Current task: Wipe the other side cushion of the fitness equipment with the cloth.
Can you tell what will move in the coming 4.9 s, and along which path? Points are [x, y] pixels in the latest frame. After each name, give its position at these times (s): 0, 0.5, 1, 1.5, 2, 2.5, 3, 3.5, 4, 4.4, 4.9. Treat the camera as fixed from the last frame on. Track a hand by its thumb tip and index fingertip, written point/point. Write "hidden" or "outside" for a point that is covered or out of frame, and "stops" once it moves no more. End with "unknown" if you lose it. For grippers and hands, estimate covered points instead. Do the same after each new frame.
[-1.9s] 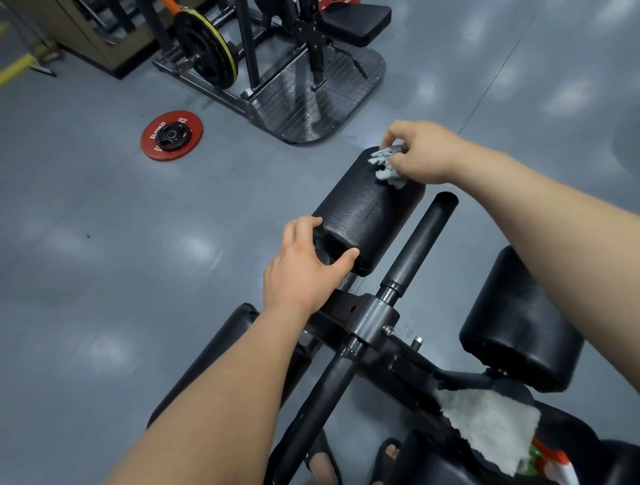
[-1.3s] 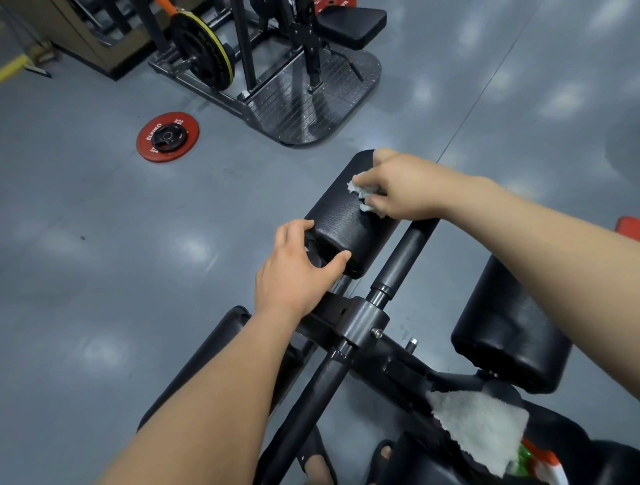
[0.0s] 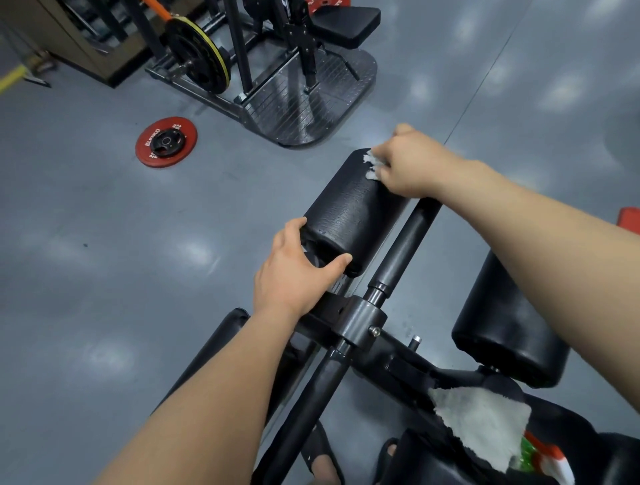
pale green cloth: [372, 166] [373, 162] [362, 191] [337, 224] [341, 213] [369, 171] [374, 167] [364, 165] [360, 171] [359, 166] [352, 183]
left hand: [349, 255]/[305, 220] [349, 254]/[306, 220] [348, 254]/[301, 216] [349, 254]/[296, 217] [351, 255]/[298, 218] [348, 253]/[304, 222] [344, 248]/[298, 217] [348, 252]/[299, 220] [349, 255]/[295, 216] stops
right hand: [379, 168]/[388, 173] [377, 166]/[383, 167] [376, 192]/[365, 193] [347, 224]/[330, 228] [348, 213]/[328, 214] [380, 171]/[372, 170] [384, 165]/[381, 169] [378, 166]/[367, 164] [367, 171]/[358, 169] [365, 160]/[360, 160] [355, 177]/[354, 180]

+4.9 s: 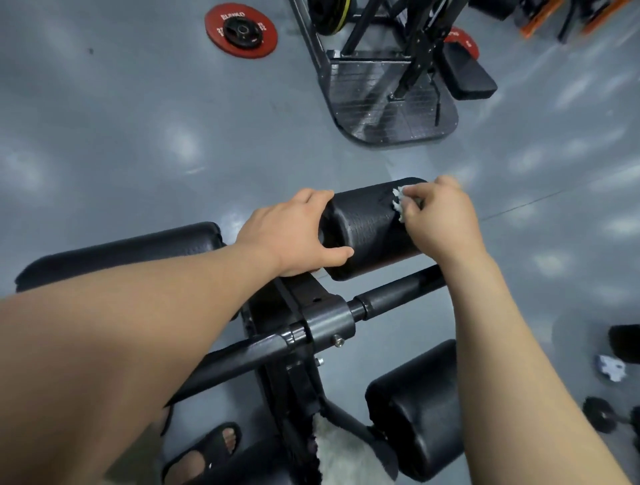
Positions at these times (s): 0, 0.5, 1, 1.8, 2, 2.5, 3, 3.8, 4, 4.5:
pale green cloth: [400, 202] [408, 195] [406, 201] [382, 214] [361, 227] [377, 225] [358, 224] [373, 217] [418, 205] [430, 201]
left hand: [354, 248]/[331, 187] [354, 249]/[333, 188] [355, 252]/[331, 184] [354, 250]/[329, 183] [356, 251]/[329, 183] [355, 251]/[328, 185] [353, 247]/[337, 195] [350, 241]/[337, 193] [350, 241]/[336, 194] [348, 230]/[336, 195]
right hand: [409, 199]/[403, 201] [420, 191]/[414, 185] [413, 199]/[407, 200] [387, 213]/[375, 207] [371, 229]/[355, 223] [380, 226]/[368, 221] [367, 221]/[355, 217] [376, 224]/[371, 205] [422, 204]/[430, 194] [434, 204]/[435, 190]

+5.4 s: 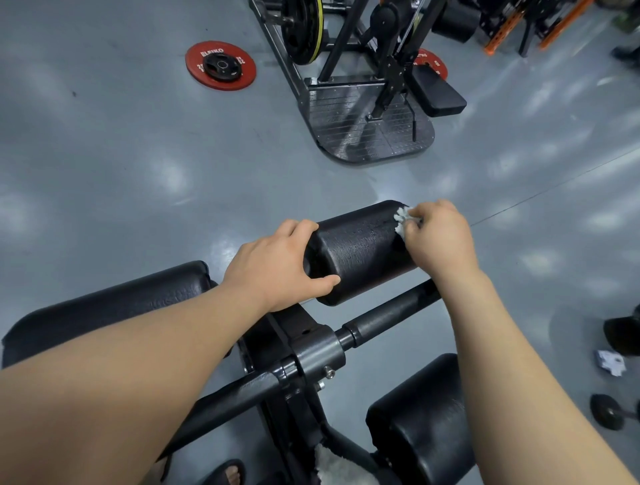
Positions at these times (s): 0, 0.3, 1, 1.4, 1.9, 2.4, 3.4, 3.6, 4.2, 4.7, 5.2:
pale green cloth: [404, 220] [386, 225] [372, 221] [387, 216] [357, 232] [341, 252] [401, 230] [404, 220] [368, 230] [360, 237] [345, 240]
left hand: [338, 273]/[317, 223] [339, 277]/[317, 226] [339, 278]/[316, 227] [340, 278]/[317, 226] [339, 278]/[317, 225] [341, 278]/[317, 223] [339, 262]/[318, 222] [337, 257]/[319, 225] [339, 269]/[316, 224] [337, 267]/[314, 218] [339, 275]/[311, 214]
right hand: [415, 220]/[411, 217] [396, 222]/[391, 222] [381, 220]/[375, 218] [398, 215]/[391, 212] [364, 231]/[360, 230] [356, 253]/[349, 247] [412, 226]/[404, 220] [417, 219]/[410, 214] [376, 230]/[370, 226] [366, 236]/[362, 231] [352, 237]/[349, 236]

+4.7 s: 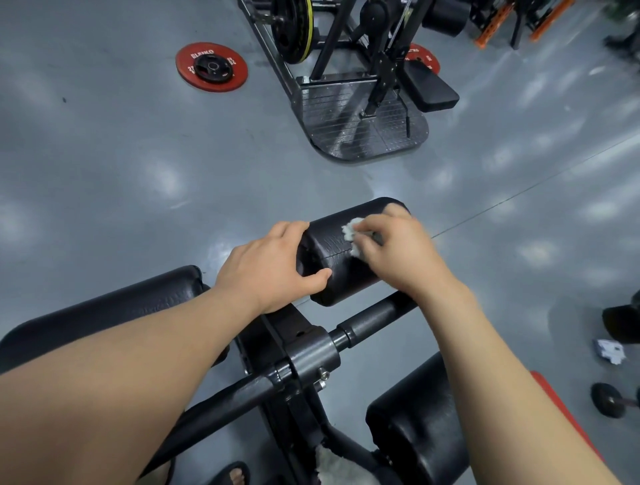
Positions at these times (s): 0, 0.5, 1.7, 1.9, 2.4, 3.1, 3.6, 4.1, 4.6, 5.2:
pale green cloth: [354, 236] [338, 239] [366, 213] [342, 237] [358, 233] [300, 283] [290, 423] [214, 480] [213, 439] [232, 446]
left hand: [331, 267]/[307, 219] [333, 275]/[304, 215] [333, 274]/[311, 221] [334, 274]/[311, 220] [329, 265]/[306, 227] [265, 302]/[260, 293] [193, 364]/[224, 366] [166, 321]/[158, 340] [169, 357]/[216, 327] [210, 390]/[221, 386]
right hand: [359, 235]/[355, 230] [345, 237]/[342, 236] [387, 218]/[380, 219] [354, 232]/[352, 242] [371, 226]/[373, 229] [313, 293]/[321, 287] [366, 431]/[356, 443] [371, 438]/[337, 444] [267, 465]/[268, 454] outside

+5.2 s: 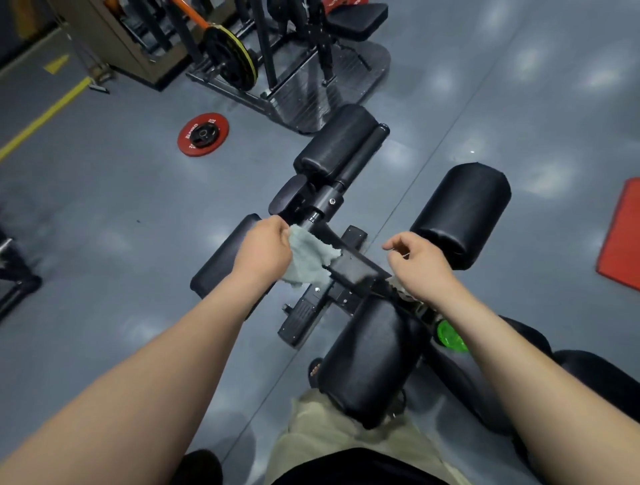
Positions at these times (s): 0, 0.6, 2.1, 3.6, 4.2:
pale green cloth: [309, 257] [288, 254] stops
light gray cloth: [402, 289] [405, 283] [367, 148] [340, 135] [326, 160]
left hand: [279, 230]/[286, 232] [356, 251]/[363, 245] [302, 165]/[313, 156] [319, 174]/[293, 151] [317, 173]/[294, 152]
right hand: [395, 251]/[385, 248] [418, 272]/[416, 274] [363, 152]/[369, 137] [343, 128]/[340, 132] [327, 152]/[324, 159]

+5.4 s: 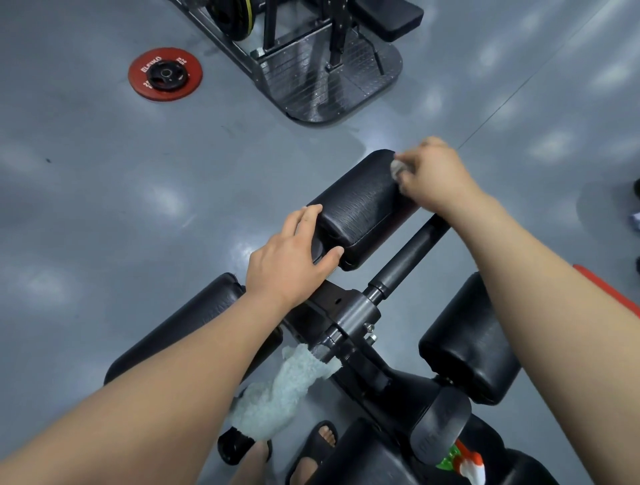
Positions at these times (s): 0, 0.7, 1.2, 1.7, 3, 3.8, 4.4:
light gray cloth: [399, 170] [360, 188] [354, 193] [333, 215] [400, 159] [346, 194] [402, 158]
right hand: [407, 172]/[395, 168] [363, 188]/[362, 194] [362, 199]/[351, 202] [342, 222]/[329, 224] [416, 158]/[399, 161] [360, 197]/[349, 201] [419, 161]/[402, 161]

